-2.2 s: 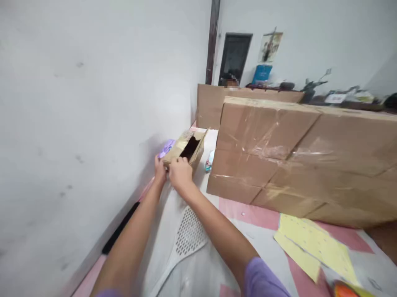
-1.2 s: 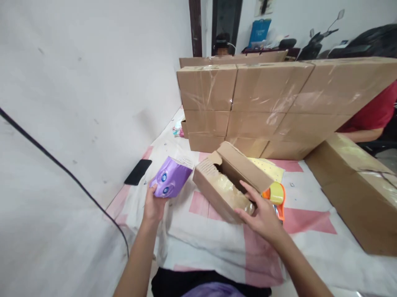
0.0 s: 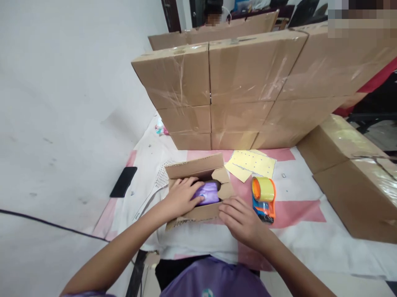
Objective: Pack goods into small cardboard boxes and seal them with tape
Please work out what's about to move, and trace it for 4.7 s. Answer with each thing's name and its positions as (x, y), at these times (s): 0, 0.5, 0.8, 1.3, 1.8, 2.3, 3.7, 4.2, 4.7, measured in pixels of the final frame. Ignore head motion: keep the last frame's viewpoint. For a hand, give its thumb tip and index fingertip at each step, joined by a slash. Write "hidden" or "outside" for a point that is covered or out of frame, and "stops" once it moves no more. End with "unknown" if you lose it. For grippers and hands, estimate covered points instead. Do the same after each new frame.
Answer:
small cardboard box with a torn corrugated patch: (198, 191) (198, 191) (199, 190) (200, 184) (202, 186) (200, 182) (197, 183) stops
purple tissue pack: (205, 194) (204, 193) (205, 193) (199, 184) hidden hidden hidden hidden hidden
orange and blue tape dispenser: (264, 198) (264, 198) (264, 198) (264, 198) (264, 198) (260, 199) (256, 197) (258, 206) (298, 213)
left hand: (203, 196)/(207, 186) (205, 189)/(211, 179) (210, 197)/(212, 184) (185, 199)/(180, 171) (202, 207)/(199, 188) (195, 198)/(197, 179) (255, 238)/(252, 258) (251, 247)/(249, 259) (200, 222)/(201, 229)
right hand: (224, 214)/(217, 220) (226, 213)/(219, 217) (225, 212)/(218, 217) (221, 190)/(231, 170) (226, 190)/(234, 175) (260, 196)/(259, 191) (281, 198)/(263, 186) (280, 195)/(257, 194) (330, 202)/(310, 202)

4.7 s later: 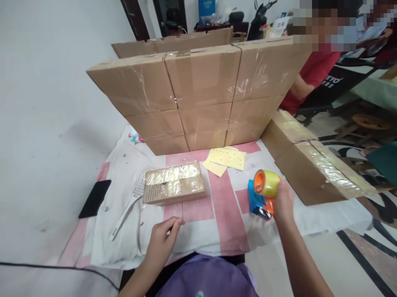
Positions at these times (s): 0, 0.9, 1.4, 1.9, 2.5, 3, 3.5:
small cardboard box with a torn corrugated patch: (175, 183) (175, 183) (176, 184) (177, 182) (166, 191) (274, 210) outside
orange and blue tape dispenser: (263, 193) (246, 178) stops
left hand: (179, 220)/(182, 227) (167, 214)/(167, 206) (173, 205)/(172, 192) (175, 200)/(174, 189) (143, 194)/(136, 186) (239, 190)/(236, 178) (382, 233)/(376, 204)
right hand: (280, 178)/(270, 181) (181, 192)/(181, 197) (171, 171)/(174, 174) (182, 168)/(186, 160) (190, 224)/(202, 176) unknown

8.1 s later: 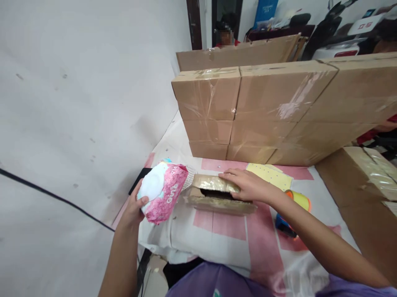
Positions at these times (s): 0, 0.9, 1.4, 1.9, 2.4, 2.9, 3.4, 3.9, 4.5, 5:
small cardboard box with glossy taped flaps: (220, 195) (222, 187) (218, 199) (223, 209) (228, 206) (225, 209) (225, 206) (220, 194) (218, 192) (218, 190)
pink and white wet wipes pack: (163, 191) (210, 214) (201, 184) (208, 208) (211, 202) (211, 199) (232, 196) (227, 192) (220, 190) hidden
left hand: (150, 196)/(148, 176) (191, 210)/(206, 193) (179, 185)/(190, 168) (181, 211)/(195, 186) (193, 202)/(199, 184) (193, 201)/(199, 182) (225, 188)/(224, 181) (215, 186)/(220, 187) (194, 206)/(200, 193) (215, 208)/(219, 186)
right hand: (233, 191)/(220, 175) (228, 168)/(226, 162) (233, 210)/(234, 209) (228, 246)/(229, 212) (240, 225)/(250, 215) (238, 209)/(241, 192) (259, 194)/(250, 186) (257, 195)/(252, 184) (251, 208)/(238, 193) (292, 200)/(315, 193)

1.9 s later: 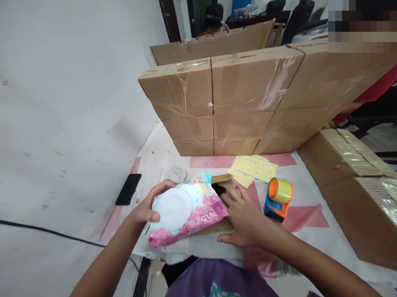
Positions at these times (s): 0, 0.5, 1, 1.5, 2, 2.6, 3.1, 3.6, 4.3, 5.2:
orange and blue tape dispenser: (278, 199) (278, 199) (278, 199) (278, 199) (278, 199) (278, 199) (278, 199) (269, 205) (254, 210) (266, 204)
small cardboard box with glossy taped flaps: (211, 206) (214, 203) (212, 206) (211, 203) (205, 191) (204, 191) (205, 187) (204, 188) stops
pink and white wet wipes pack: (186, 212) (192, 204) (193, 200) (217, 193) (213, 189) (205, 188) hidden hidden hidden hidden
left hand: (159, 219)/(175, 189) (173, 206)/(182, 185) (174, 204)/(183, 183) (209, 186)/(210, 178) (202, 184)/(207, 184) (180, 208)/(185, 194) (203, 206)/(205, 183) (211, 208)/(211, 191) (251, 226)/(252, 236) (248, 230)/(245, 245)
right hand: (217, 242)/(217, 208) (225, 221)/(235, 209) (223, 205)/(227, 187) (243, 187)/(234, 180) (241, 188)/(236, 178) (236, 202)/(223, 189) (275, 188)/(294, 178) (262, 201)/(262, 198) (264, 210)/(251, 214) (282, 188)/(269, 196)

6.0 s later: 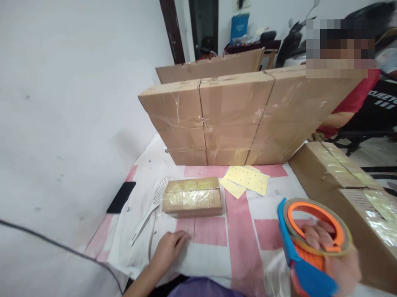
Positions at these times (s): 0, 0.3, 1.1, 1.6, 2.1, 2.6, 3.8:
orange and blue tape dispenser: (313, 246) (254, 205) (251, 203) stops
small cardboard box with glossy taped flaps: (192, 197) (192, 197) (192, 197) (193, 195) (196, 195) (196, 195) (211, 192)
left hand: (192, 236)/(194, 247) (186, 217)/(189, 221) (175, 210)/(170, 197) (183, 211)/(178, 194) (191, 211)/(191, 199) (191, 210)/(194, 200) (169, 223)/(170, 217)
right hand: (326, 235)/(295, 211) (260, 193)/(252, 200) (190, 191)/(190, 197) (187, 186)/(191, 191) (191, 184)/(194, 187) (194, 183)/(202, 176) (220, 184)/(219, 178)

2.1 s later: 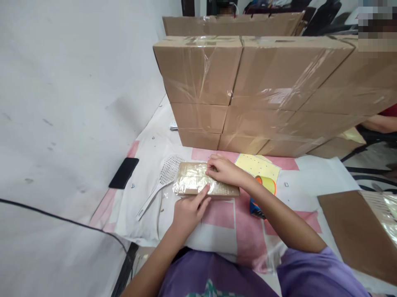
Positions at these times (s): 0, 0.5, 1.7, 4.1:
small cardboard box with glossy taped flaps: (206, 180) (206, 180) (219, 179) (363, 199)
left hand: (207, 198)/(207, 186) (206, 196)/(210, 187) (180, 206)/(182, 201) (257, 248)/(258, 253)
right hand: (207, 171)/(210, 173) (209, 169)/(218, 162) (239, 174)/(235, 166) (351, 210)/outside

